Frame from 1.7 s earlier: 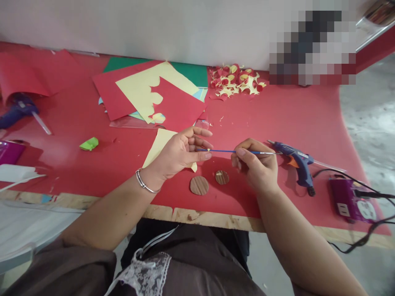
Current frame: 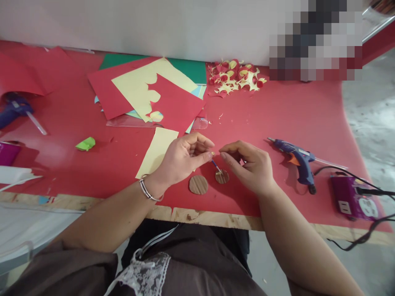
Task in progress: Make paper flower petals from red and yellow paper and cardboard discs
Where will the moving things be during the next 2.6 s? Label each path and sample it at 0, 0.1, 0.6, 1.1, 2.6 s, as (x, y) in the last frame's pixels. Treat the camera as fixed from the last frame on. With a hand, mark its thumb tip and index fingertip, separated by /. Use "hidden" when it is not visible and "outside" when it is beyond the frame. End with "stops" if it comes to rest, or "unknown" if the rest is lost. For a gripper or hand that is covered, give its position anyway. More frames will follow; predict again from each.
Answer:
tiny curled yellow paper petal: (212, 154) (214, 156) (214, 155) (216, 156) (209, 144)
left hand: (217, 155)/(212, 150) (217, 155)/(213, 153) (217, 154)/(213, 148) (223, 160)/(212, 153) (210, 147)/(203, 142)
right hand: (222, 154)/(221, 156) (221, 155)/(219, 157) (220, 156)/(217, 157) (219, 157)/(216, 156) (219, 164)/(220, 166)

